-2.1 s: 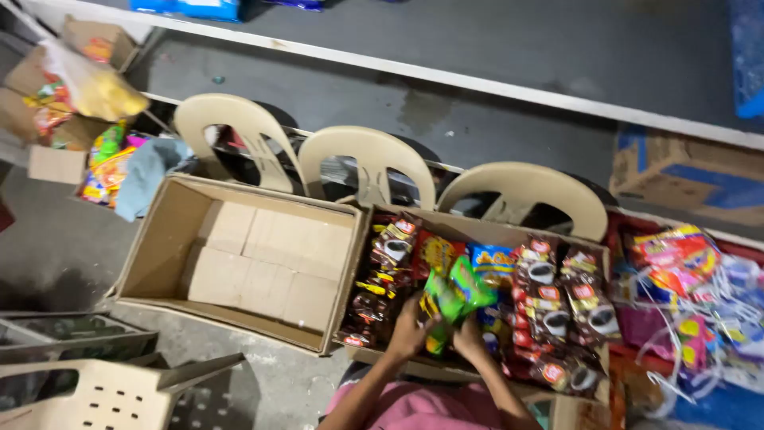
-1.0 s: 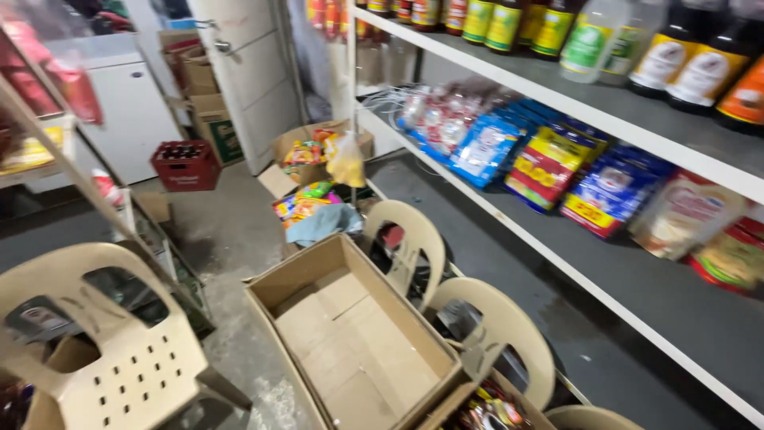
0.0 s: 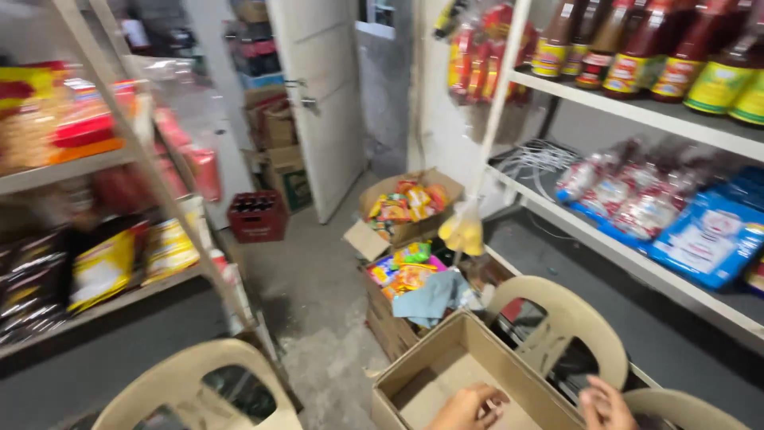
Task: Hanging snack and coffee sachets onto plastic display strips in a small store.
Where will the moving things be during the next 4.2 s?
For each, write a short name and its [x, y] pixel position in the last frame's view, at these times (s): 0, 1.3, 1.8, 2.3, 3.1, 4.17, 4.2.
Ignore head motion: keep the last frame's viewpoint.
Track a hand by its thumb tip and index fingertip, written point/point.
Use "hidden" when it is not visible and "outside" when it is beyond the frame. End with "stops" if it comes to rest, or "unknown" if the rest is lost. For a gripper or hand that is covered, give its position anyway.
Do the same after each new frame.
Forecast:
white wire display hook: hidden hidden [512, 164] [512, 192] [512, 168] [505, 165] [505, 165]
left hand: [496, 413]/[505, 405] [478, 215]/[482, 210] [471, 179]/[475, 176] [483, 172]/[488, 170] [496, 151]/[502, 161] [491, 178]/[497, 181] [490, 178]/[496, 181]
right hand: [582, 391]/[591, 374] [512, 199]/[511, 201] [491, 162]/[499, 166] [513, 168]/[511, 171] [513, 173]/[510, 178] [510, 171]/[504, 175] [510, 171]/[503, 175]

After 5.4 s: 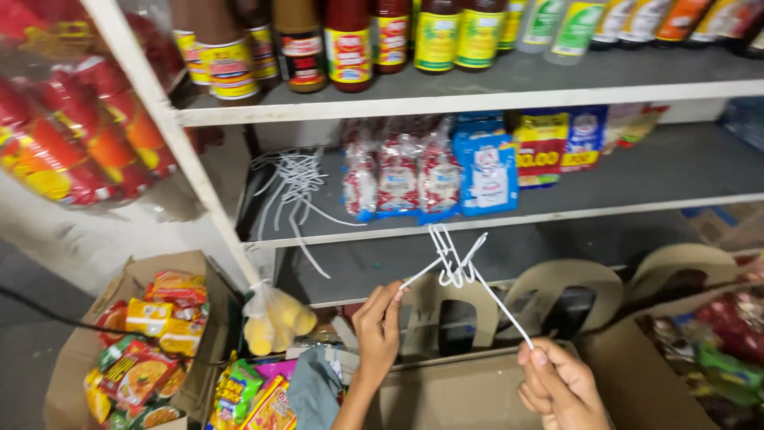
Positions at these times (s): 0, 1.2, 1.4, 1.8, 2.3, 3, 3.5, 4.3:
white wire display hook: [495, 299] outside outside outside outside outside outside outside
white wire display hook: [420, 274] outside outside outside outside outside outside outside
left hand: [397, 292]/[401, 284] outside outside outside outside outside outside outside
right hand: [537, 354]/[522, 364] outside outside outside outside outside outside outside

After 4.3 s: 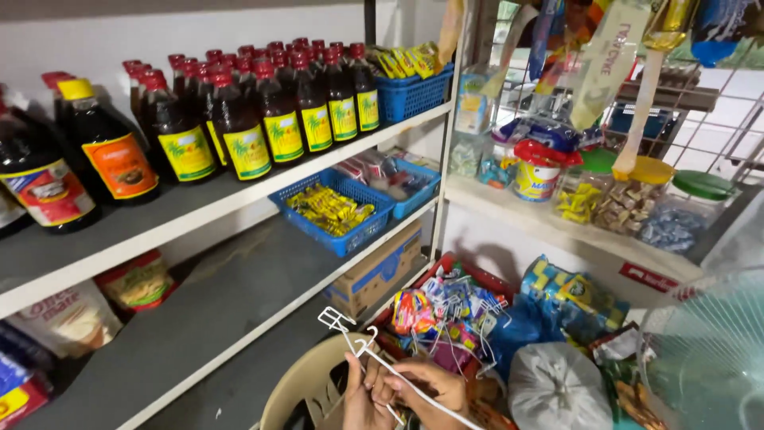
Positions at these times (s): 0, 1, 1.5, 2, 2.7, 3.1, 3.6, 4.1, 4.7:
white wire display hook: [406, 382] [443, 117] [441, 128] stops
white wire display hook: [356, 356] [377, 237] [389, 229] [401, 222] [429, 224] [438, 221] [441, 211] [444, 168] [414, 138]
left hand: [347, 356]/[375, 341] [376, 247]/[401, 248] [388, 239]/[413, 245] [398, 234]/[424, 244] [433, 238]/[449, 248] [402, 220]/[395, 212] [391, 211]/[381, 202] [402, 200]/[386, 187] [386, 216]/[385, 212]
right hand: [398, 381]/[396, 367] [433, 120]/[430, 121] [431, 130]/[428, 131] [429, 153]/[426, 150] [428, 216]/[418, 227] [441, 228]/[427, 225] [436, 246]/[428, 237] [429, 168]/[419, 167] [403, 136]/[398, 135]

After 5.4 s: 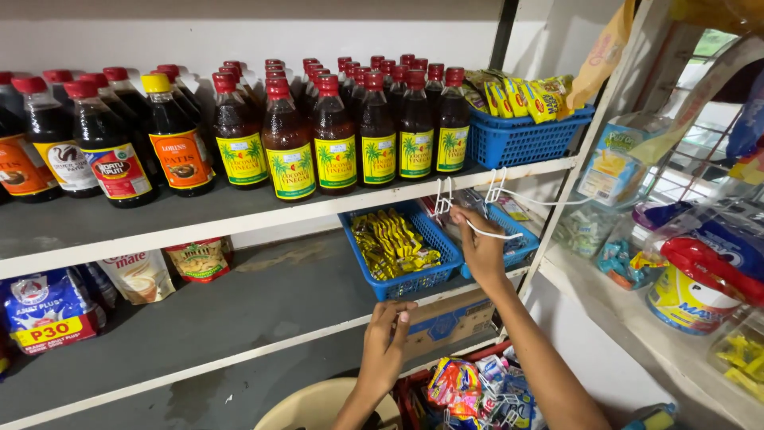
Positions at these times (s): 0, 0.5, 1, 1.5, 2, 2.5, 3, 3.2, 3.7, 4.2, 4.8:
left hand: [405, 312]/[413, 307] [405, 325]/[412, 321] [401, 349]/[407, 343] [374, 372]/[381, 365] [321, 403]/[328, 395] [336, 402]/[342, 394] [333, 424]/[337, 417] outside outside outside outside
right hand: [459, 216]/[454, 207] [459, 217]/[455, 207] [460, 234]/[463, 213] [448, 212]/[463, 184] [437, 203]/[449, 175] [436, 205]/[443, 178] [432, 240]/[452, 215] [400, 309]/[409, 287] outside outside outside

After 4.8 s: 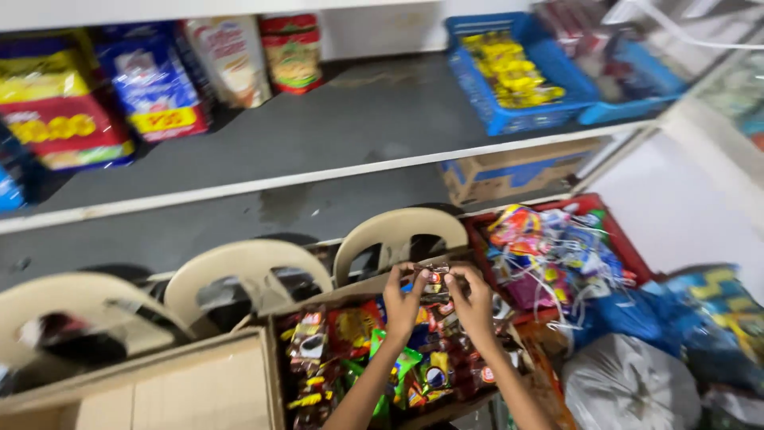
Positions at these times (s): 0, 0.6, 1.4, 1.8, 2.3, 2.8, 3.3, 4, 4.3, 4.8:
brown Great Taste coffee sachet: [436, 284] [511, 302] [635, 263] [704, 234] outside outside outside [687, 38] [680, 37] [677, 43]
left hand: [426, 274]/[416, 271] [510, 276]/[513, 267] [636, 237]/[636, 237] [716, 204]/[708, 207] outside outside outside [688, 59]/[679, 35] [668, 67]/[668, 35] [624, 144]/[627, 128]
right hand: [448, 277]/[450, 274] [543, 295]/[546, 291] [680, 258]/[668, 249] [751, 215]/[714, 215] outside outside outside outside/[714, 2] [730, 5]/[705, 10] [677, 83]/[658, 88]

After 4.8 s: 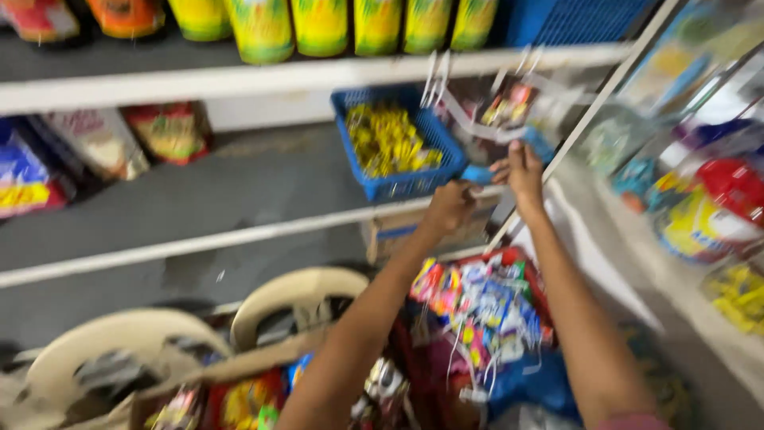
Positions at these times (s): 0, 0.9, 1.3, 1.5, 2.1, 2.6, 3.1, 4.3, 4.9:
brown Great Taste coffee sachet: hidden [370, 368] [353, 358] [360, 353] [400, 316] [541, 272] [622, 188] [566, 141] [529, 113]
left hand: [477, 202]/[478, 187] outside outside [296, 394]/[285, 357] [394, 296]/[396, 287] [534, 234]/[540, 232] [625, 139]/[617, 155] [570, 101]/[569, 93] [523, 118]/[508, 108]
right hand: [514, 145]/[504, 149] [369, 353]/[374, 341] [357, 344]/[365, 338] [337, 342]/[344, 327] [432, 301]/[424, 290] [585, 230]/[573, 259] [678, 133]/[659, 156] [593, 104]/[577, 109] [545, 79]/[532, 92]

